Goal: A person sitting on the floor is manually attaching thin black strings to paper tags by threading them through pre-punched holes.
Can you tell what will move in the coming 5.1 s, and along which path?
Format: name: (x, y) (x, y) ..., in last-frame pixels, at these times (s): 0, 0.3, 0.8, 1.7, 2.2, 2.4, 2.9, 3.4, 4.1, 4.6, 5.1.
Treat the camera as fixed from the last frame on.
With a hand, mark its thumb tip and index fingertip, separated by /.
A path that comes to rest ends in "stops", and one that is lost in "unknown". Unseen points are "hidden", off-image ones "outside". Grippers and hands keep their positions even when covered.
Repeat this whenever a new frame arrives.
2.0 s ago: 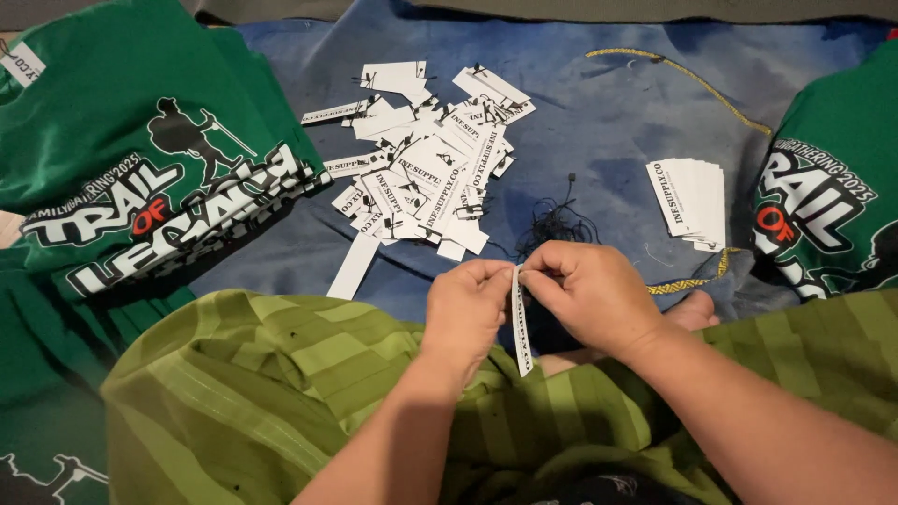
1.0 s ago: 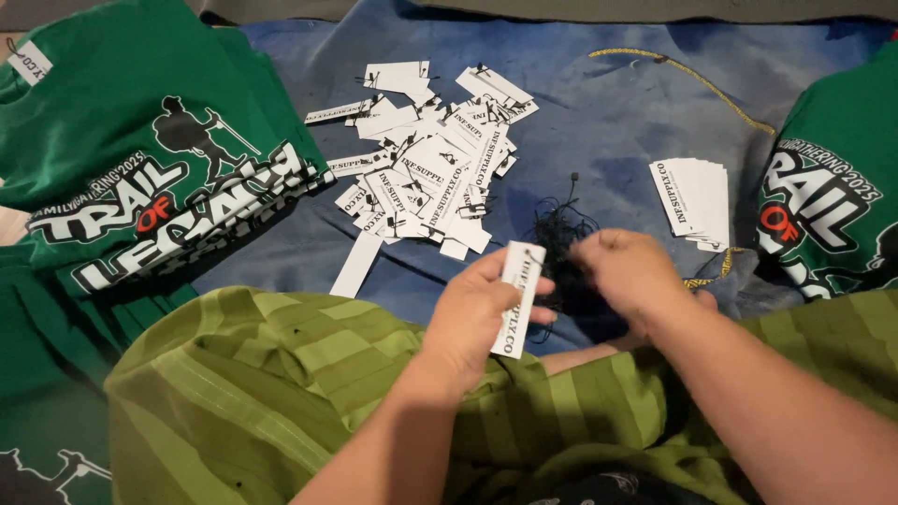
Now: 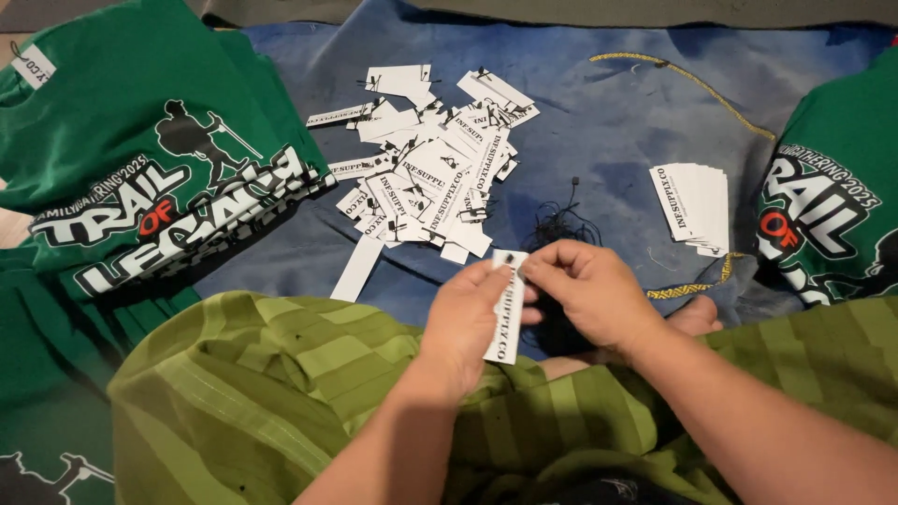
white paper tag: (505, 306) (503, 307) (504, 315) (514, 309) (513, 316) (513, 316) (529, 323) (516, 317) (508, 309) (508, 317) (510, 324)
left hand: (503, 269)/(516, 270) (502, 268)/(496, 258) (497, 257)/(503, 258) (508, 261)/(512, 263) (506, 261)/(514, 264) (510, 267)/(510, 264) (510, 254)/(518, 272) (507, 266)/(508, 271) (495, 260)/(510, 270) (492, 245)/(508, 264) (501, 257)/(512, 261)
right hand: (536, 265)/(529, 271) (531, 276)/(519, 278) (520, 281)/(513, 281) (528, 277)/(525, 275) (518, 287)/(517, 292) (528, 281)/(528, 286) (519, 282)/(516, 286) (526, 279)/(522, 282) (519, 284)/(518, 289) (513, 280)/(511, 286) (517, 281)/(519, 288)

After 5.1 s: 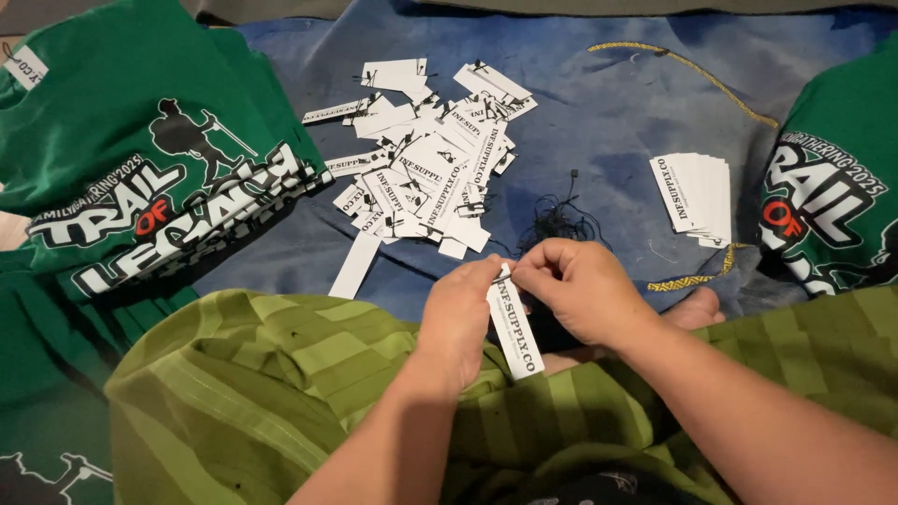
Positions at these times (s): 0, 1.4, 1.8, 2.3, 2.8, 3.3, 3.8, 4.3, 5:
white paper tag: (514, 323) (538, 333) (531, 331) (528, 316) (451, 220) (348, 217) stops
thin black string: hidden hidden hidden hidden hidden hidden hidden (604, 224) (512, 273)
left hand: (504, 256)/(515, 259) (496, 260)/(503, 268) (505, 263)/(504, 267) (521, 281)/(522, 277) (511, 265)/(462, 222) (531, 297)/(516, 257) (522, 288)/(525, 291) (497, 277)/(502, 279) (509, 281)/(491, 237)
right hand: (519, 280)/(522, 287) (504, 287)/(512, 279) (519, 278)/(523, 283) (537, 263)/(537, 273) (576, 244)/(578, 235) (554, 282)/(549, 279) (561, 241)/(551, 240) (614, 215)/(608, 210) (527, 290)/(515, 293)

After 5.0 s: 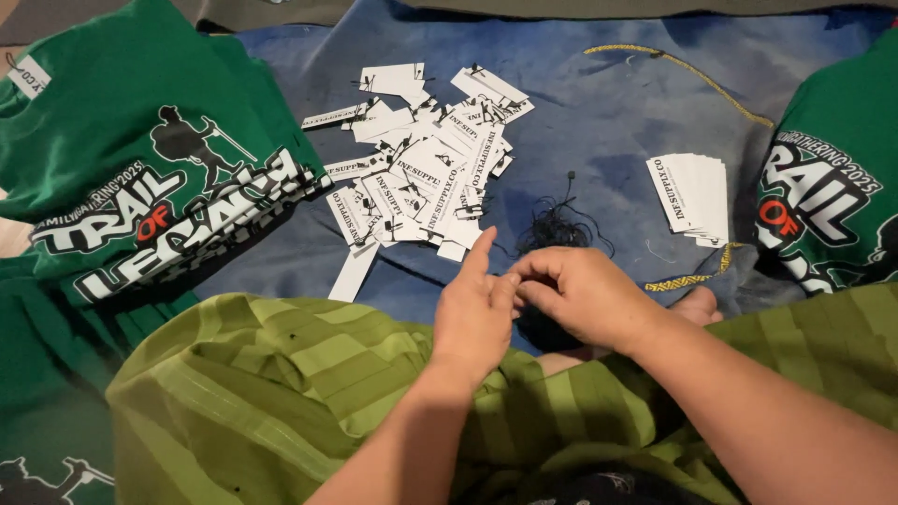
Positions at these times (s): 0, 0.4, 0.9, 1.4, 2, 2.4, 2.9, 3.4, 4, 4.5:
white paper tag: hidden (671, 185) (651, 186) (523, 223) (501, 263) (470, 251) (498, 249) (539, 246) (485, 269) (489, 285)
thin black string: (511, 274) (631, 237) (632, 235) (568, 243) (544, 276) (523, 276) hidden hidden hidden (509, 272)
left hand: (507, 282)/(489, 238) (513, 289)/(480, 243) (516, 294)/(500, 263) (499, 258)/(476, 247) (488, 284)/(513, 272) (495, 275)/(492, 269) (514, 296)/(508, 313) (513, 294)/(520, 299) (482, 279)/(487, 296) (524, 298)/(532, 268)
right hand: (526, 290)/(514, 294) (654, 224)/(665, 221) (669, 232)/(672, 235) (583, 244)/(580, 237) (547, 281)/(559, 278) (540, 274)/(543, 281) (531, 292)/(540, 306) (537, 302)/(544, 314) (526, 295)/(525, 237) (520, 278)/(518, 288)

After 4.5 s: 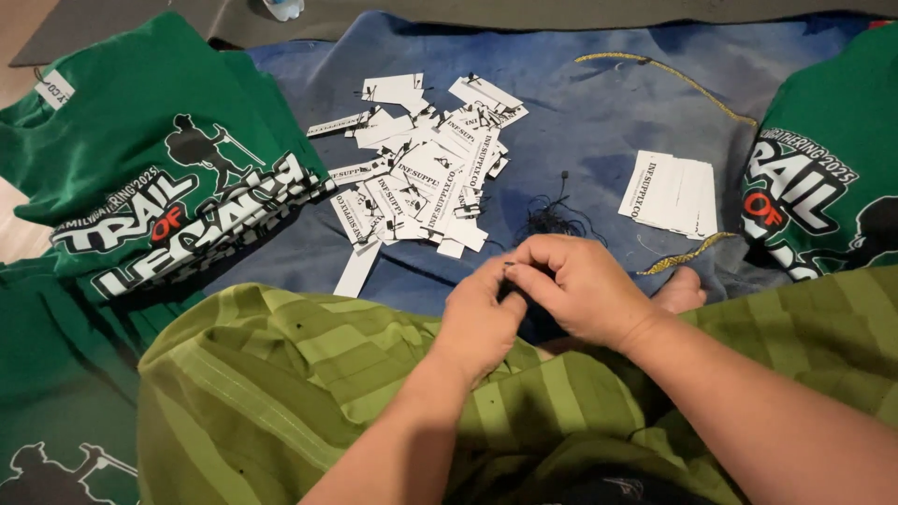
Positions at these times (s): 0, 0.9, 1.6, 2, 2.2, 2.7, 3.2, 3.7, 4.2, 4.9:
white paper tag: (490, 282) (497, 312) (502, 315) (500, 314) (497, 309) (509, 306) (509, 308) (502, 307) (504, 298) (504, 305)
thin black string: (508, 268) (506, 273) hidden hidden hidden hidden hidden hidden (504, 250) (520, 257)
left hand: (523, 292)/(531, 265) (492, 266)/(488, 259) (493, 252)/(518, 260) (507, 261)/(514, 261) (499, 257)/(503, 255) (500, 253)/(513, 276) (511, 270)/(523, 278) (500, 260)/(510, 266) (505, 256)/(506, 260) (509, 259)/(523, 271)
right hand: (518, 272)/(517, 282) (524, 280)/(518, 264) (512, 267)/(506, 270) (523, 274)/(523, 281) (523, 266)/(518, 272) (513, 265)/(516, 267) (520, 285)/(521, 289) (528, 268)/(527, 277) (511, 263)/(511, 274) (525, 277)/(529, 284)

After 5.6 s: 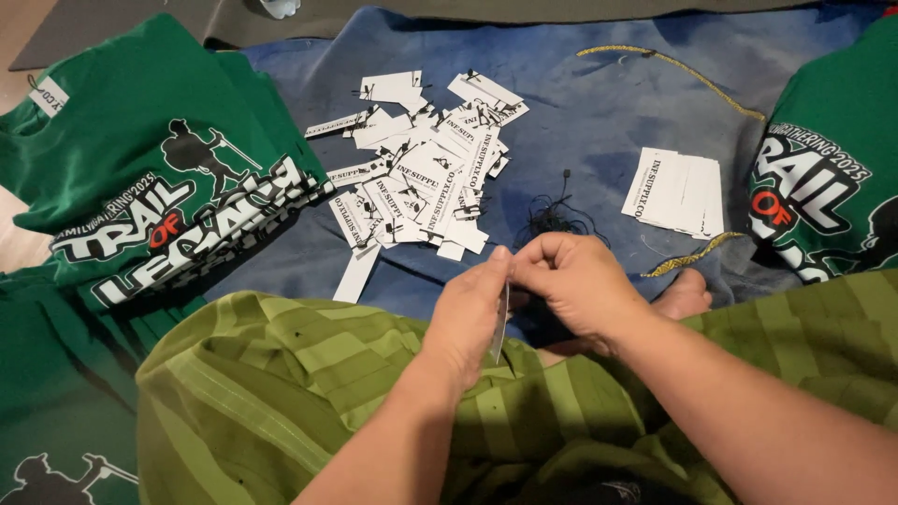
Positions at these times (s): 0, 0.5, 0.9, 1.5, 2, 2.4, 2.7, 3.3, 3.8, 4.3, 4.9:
left hand: (502, 248)/(524, 270) (503, 259)/(516, 276) (493, 251)/(501, 261) (471, 246)/(504, 269) (513, 269)/(515, 270) (504, 274)/(513, 280) (497, 265)/(509, 260) (491, 259)/(501, 260) (501, 267)/(502, 266) (506, 285)/(511, 289) (509, 290)/(517, 288)
right hand: (514, 271)/(519, 274) (520, 274)/(520, 281) (510, 275)/(513, 282) (512, 276)/(513, 283) (520, 258)/(520, 267) (511, 259)/(503, 285) (505, 273)/(494, 261) (505, 270)/(512, 280) (514, 272)/(526, 280) (531, 278)/(541, 287) (521, 282)/(519, 285)

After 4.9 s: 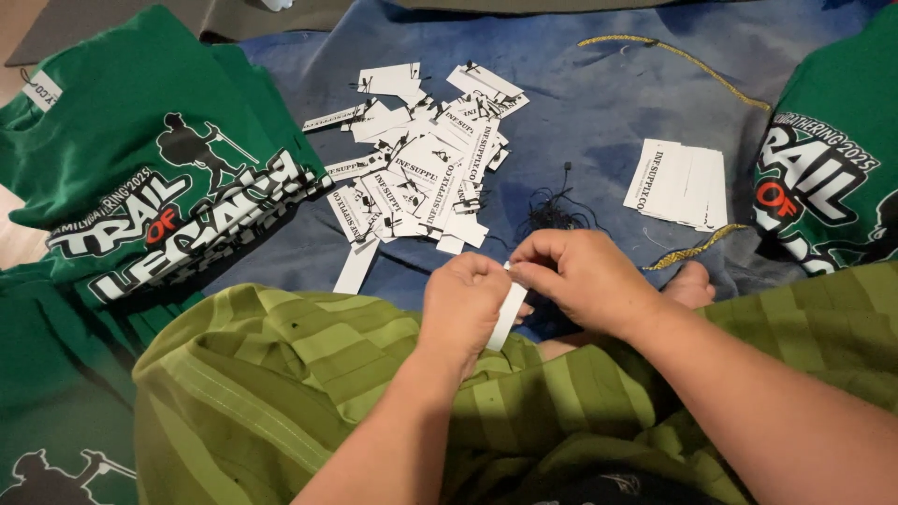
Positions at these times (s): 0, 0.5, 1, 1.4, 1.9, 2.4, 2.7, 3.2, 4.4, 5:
white paper tag: (508, 309) (521, 250) (392, 210) stops
tangled bunch of black strings: (556, 219) (556, 219) (556, 219) (556, 219) (546, 245) (554, 230) (554, 230) (554, 230) (544, 267) (557, 260)
left hand: (509, 280)/(517, 278) (503, 277)/(505, 266) (502, 268)/(491, 253) (521, 283)/(511, 259) (516, 284)/(513, 272) (522, 280)/(523, 261) (514, 271)/(518, 271) (493, 258)/(506, 266) (488, 249)/(499, 248) (415, 244)/(421, 240)
right hand: (521, 273)/(518, 276) (566, 225)/(561, 225) (567, 269)/(566, 266) (553, 268)/(557, 266) (544, 252)/(543, 261) (527, 272)/(535, 286) (539, 260)/(543, 268) (527, 282)/(505, 260) (548, 281)/(535, 207) (586, 256)/(572, 243)

